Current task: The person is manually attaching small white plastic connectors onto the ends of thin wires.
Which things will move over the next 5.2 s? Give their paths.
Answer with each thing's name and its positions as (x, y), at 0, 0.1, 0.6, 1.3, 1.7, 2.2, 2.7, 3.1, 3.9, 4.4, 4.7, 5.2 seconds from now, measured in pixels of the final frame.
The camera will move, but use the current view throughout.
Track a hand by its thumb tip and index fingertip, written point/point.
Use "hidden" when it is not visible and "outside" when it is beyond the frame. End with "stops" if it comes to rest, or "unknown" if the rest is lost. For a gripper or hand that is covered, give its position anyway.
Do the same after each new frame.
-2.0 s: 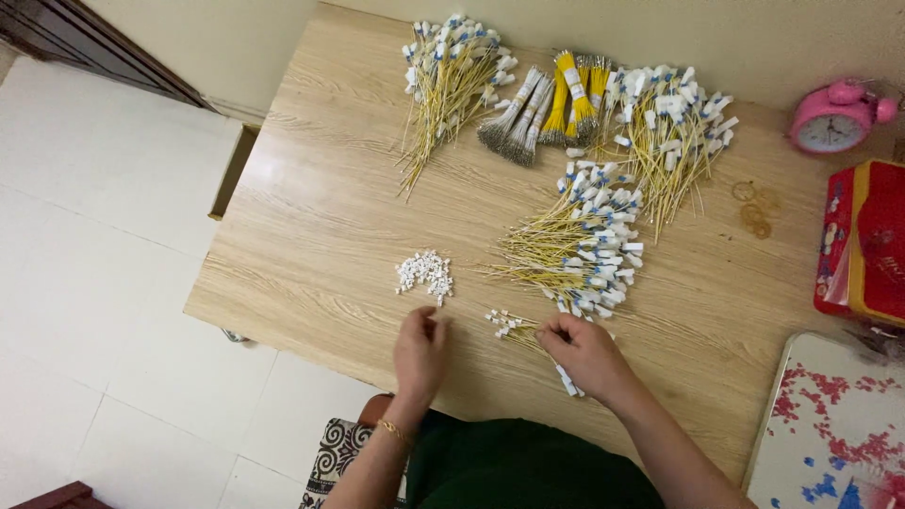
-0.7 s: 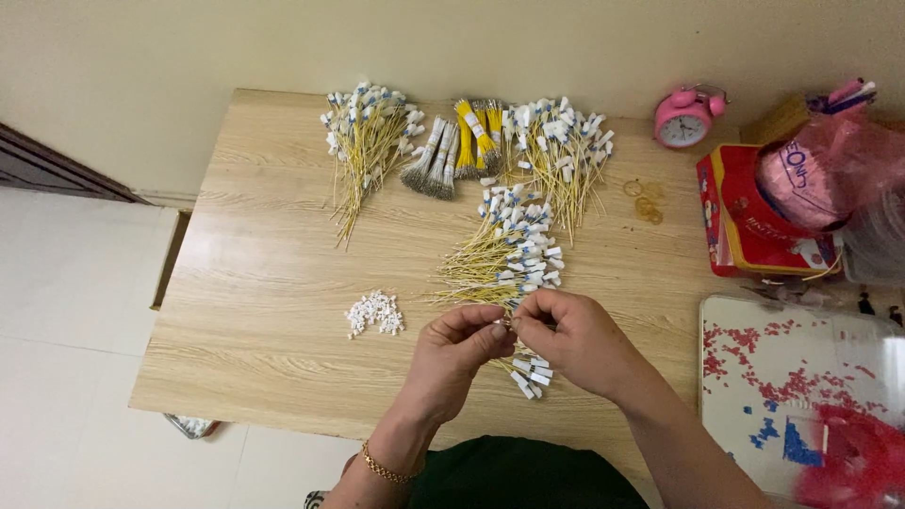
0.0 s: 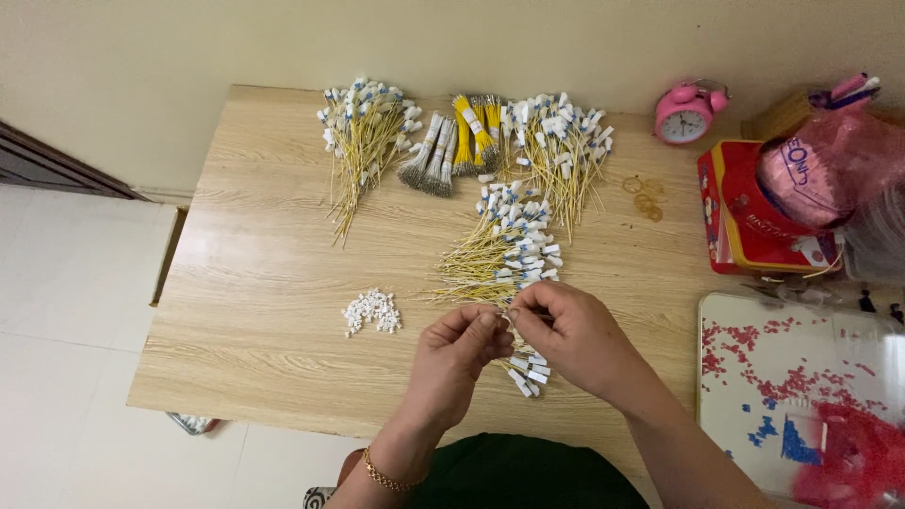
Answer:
left hand: (489, 320)/(499, 318) (484, 319)/(495, 310) (486, 321)/(493, 313) (485, 326)/(491, 316) (481, 323)/(490, 314) (483, 321)/(490, 312) (489, 326)/(491, 317) (488, 327)/(492, 318) (472, 316)/(483, 311) (476, 315)/(482, 306) (482, 320)/(493, 315) (488, 323)/(494, 324)
right hand: (518, 320)/(518, 327) (520, 319)/(519, 327) (516, 325)/(516, 334) (511, 331)/(519, 331) (511, 334)/(520, 338) (509, 328)/(518, 335) (510, 323)/(513, 333) (507, 324)/(513, 334) (504, 325)/(500, 315) (517, 315)/(510, 314) (519, 317)/(517, 309) (513, 324)/(512, 320)

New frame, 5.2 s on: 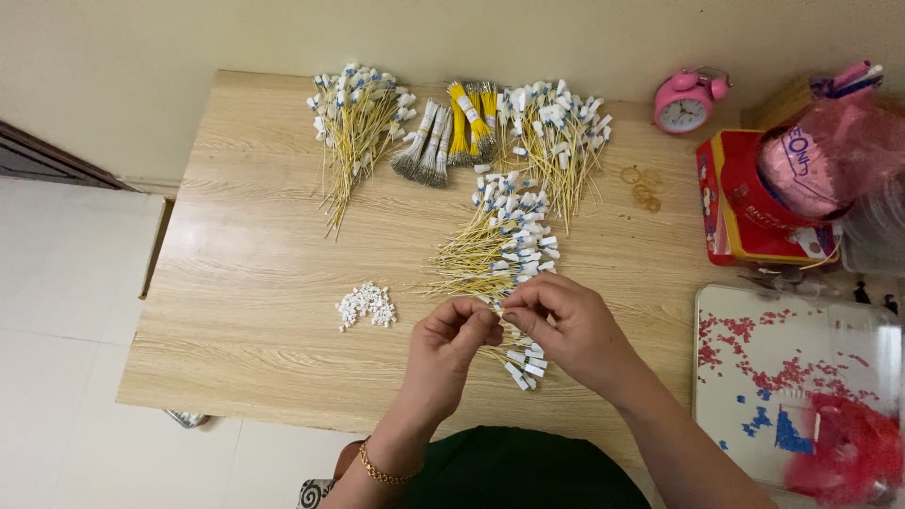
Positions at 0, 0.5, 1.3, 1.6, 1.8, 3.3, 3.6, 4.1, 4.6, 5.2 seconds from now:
yellow wire with white plug: (520, 310) (521, 311) (524, 310) (523, 310) (524, 313) (517, 319) (517, 318) (501, 332) (483, 345) hidden
small white plastic connector: (495, 311) (497, 313) (494, 311) (494, 311) (494, 313) (491, 318) (490, 319) (487, 333) (449, 346) hidden
left hand: (485, 317)/(491, 318) (491, 323)/(493, 320) (478, 312)/(489, 305) (481, 315)/(489, 304) (482, 316)/(490, 307) (479, 320)/(485, 311) (481, 322)/(486, 314) (480, 340)/(488, 337) (451, 350)/(457, 335) (475, 347)/(477, 329)
right hand: (511, 318)/(509, 313) (512, 323)/(512, 321) (516, 317)/(513, 321) (518, 317)/(515, 323) (515, 321)/(515, 326) (503, 327)/(513, 332) (502, 325)/(509, 329) (495, 337)/(501, 346) (513, 352)/(511, 348) (530, 304)/(531, 297)

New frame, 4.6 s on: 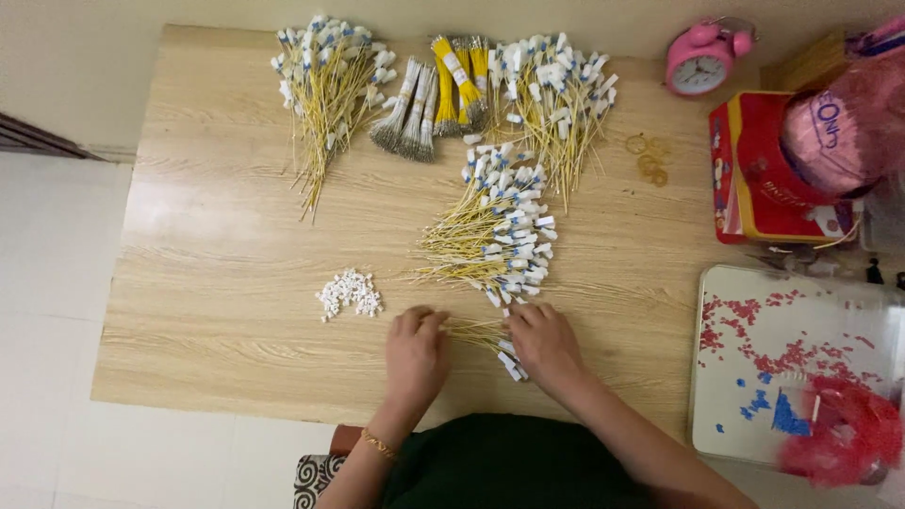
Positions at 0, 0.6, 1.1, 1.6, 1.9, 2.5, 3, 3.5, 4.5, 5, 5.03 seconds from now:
yellow wire with white plug: hidden (490, 279) (491, 295) (497, 284) (493, 293) (497, 294) (490, 303) (491, 301) (498, 314) stops
small white plastic connector: hidden hidden hidden hidden hidden hidden hidden (322, 316) (430, 301) (466, 310) (466, 310)
left hand: (445, 331)/(450, 315) (470, 327)/(472, 309) (506, 306)/(505, 292) (457, 309)/(460, 305) (477, 302)/(475, 296) (465, 297)/(468, 289) (461, 303)/(464, 309) (329, 323)/(316, 318) (423, 309)/(429, 292) (454, 313)/(459, 300) (454, 313)/(459, 301)
right hand: (510, 331)/(508, 326) (527, 279)/(529, 272) (526, 302)/(517, 287) (550, 291)/(550, 266) (489, 304)/(476, 298) (499, 303)/(490, 302) (487, 315)/(481, 305) (483, 313)/(482, 317) (482, 326)/(483, 330) stops

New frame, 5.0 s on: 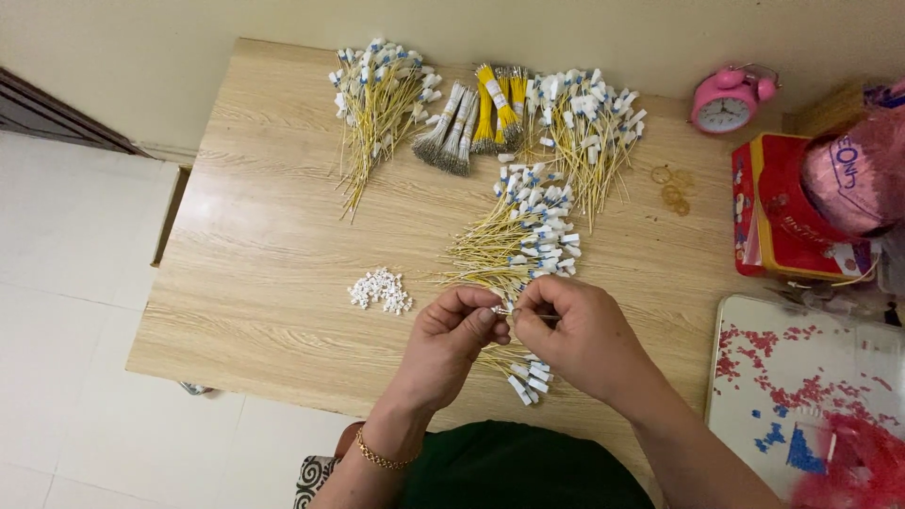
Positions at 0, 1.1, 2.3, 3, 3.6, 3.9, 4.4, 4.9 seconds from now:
yellow wire with white plug: (532, 315) (500, 344) hidden hidden hidden hidden hidden hidden
yellow wire with white plug: hidden hidden (556, 289) (522, 300) (533, 306) (527, 305) (501, 343) (508, 314)
small white plastic connector: (499, 310) (464, 340) hidden hidden hidden hidden hidden hidden
left hand: (487, 311)/(493, 300) (461, 353)/(463, 336) (484, 302)/(489, 303) (497, 311)/(499, 305) (497, 304)/(499, 301) (496, 306)/(502, 311) (477, 343)/(484, 349) (406, 311)/(403, 308)
right hand: (520, 321)/(524, 329) (543, 323)/(547, 312) (626, 297)/(618, 277) (517, 307)/(510, 308) (522, 314)/(519, 317) (519, 312)/(513, 307) (496, 345)/(500, 347) (493, 323)/(496, 330)

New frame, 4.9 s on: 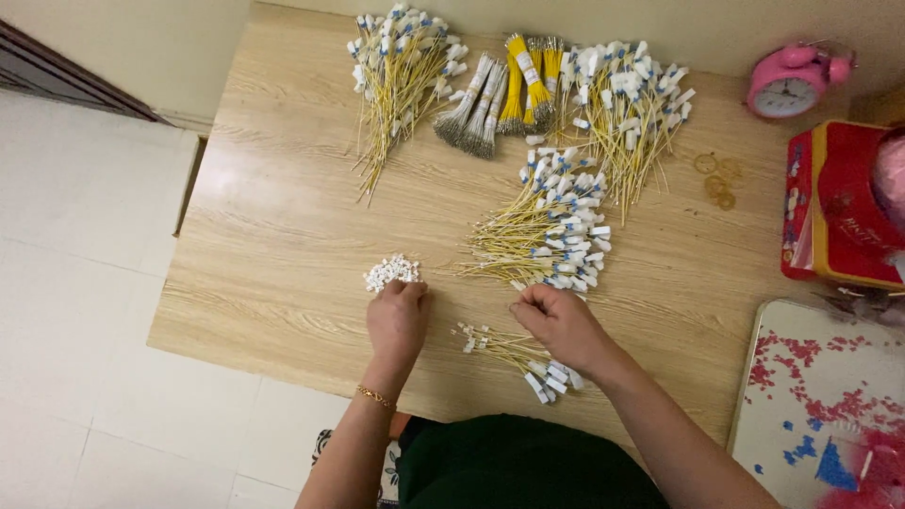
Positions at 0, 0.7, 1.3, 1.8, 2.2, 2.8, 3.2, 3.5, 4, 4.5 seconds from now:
yellow wire with white plug: (534, 308) (537, 309) (551, 315) (551, 316) (554, 318) (558, 321) (559, 324) (560, 323) (552, 318) (549, 329)
small white plastic connector: (412, 283) (444, 290) (524, 313) (519, 310) (513, 306) (519, 310) (521, 313) (524, 313) (521, 314) (525, 322)
left hand: (426, 294)/(423, 291) (450, 299)/(450, 292) (519, 315)/(521, 309) (507, 314)/(516, 301) (502, 308)/(512, 295) (502, 306)/(516, 303) (505, 309)/(517, 307) (510, 312)/(519, 312) (508, 313)/(517, 313) (517, 320)/(524, 323)
right hand: (519, 317)/(521, 324) (526, 315)/(521, 322) (537, 324)/(535, 330) (538, 324)/(535, 327) (543, 328)/(541, 331) (540, 329)/(543, 333) (545, 330)/(545, 336) (540, 329)/(543, 335) (547, 323)/(543, 329) (542, 326)/(535, 335)

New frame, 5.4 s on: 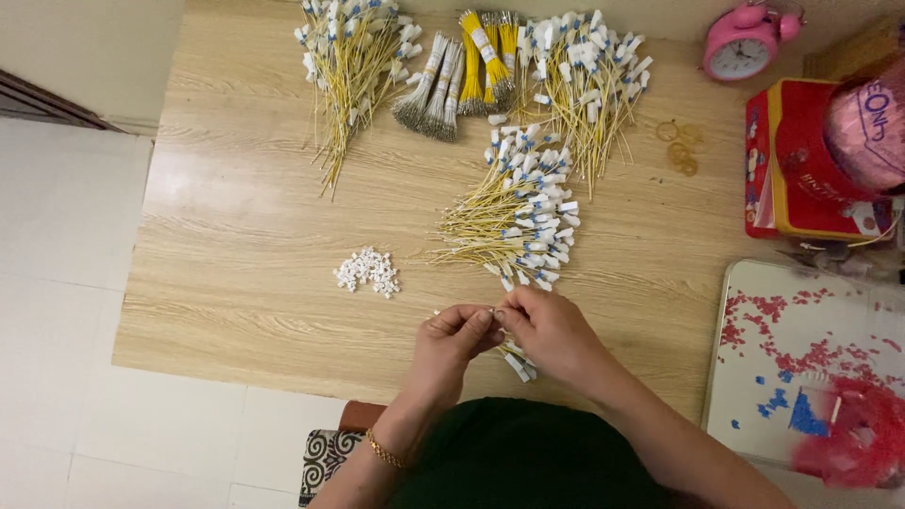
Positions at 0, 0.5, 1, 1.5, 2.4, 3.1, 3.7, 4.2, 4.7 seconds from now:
yellow wire with white plug: (509, 314) (492, 325) hidden hidden hidden hidden hidden hidden hidden
yellow wire with white plug: hidden hidden hidden (509, 240) (512, 274) (514, 273) (510, 278) (501, 293) (505, 296)
small white plastic connector: (492, 311) (458, 323) hidden hidden hidden hidden hidden hidden hidden
left hand: (486, 315)/(493, 315) (469, 335)/(456, 317) (478, 275)/(474, 254) (479, 280)/(467, 276) (488, 282)/(493, 287) (483, 277)/(490, 270) (477, 276)/(484, 275) (472, 299)/(483, 299) (482, 295)/(487, 296)
right hand: (505, 316)/(506, 323) (494, 279)/(499, 266) (506, 267)/(506, 257) (538, 256)/(539, 217) (503, 284)/(495, 276) (505, 272)/(502, 285) (512, 284)/(506, 290) (506, 302)/(507, 303) (504, 305)/(501, 306)

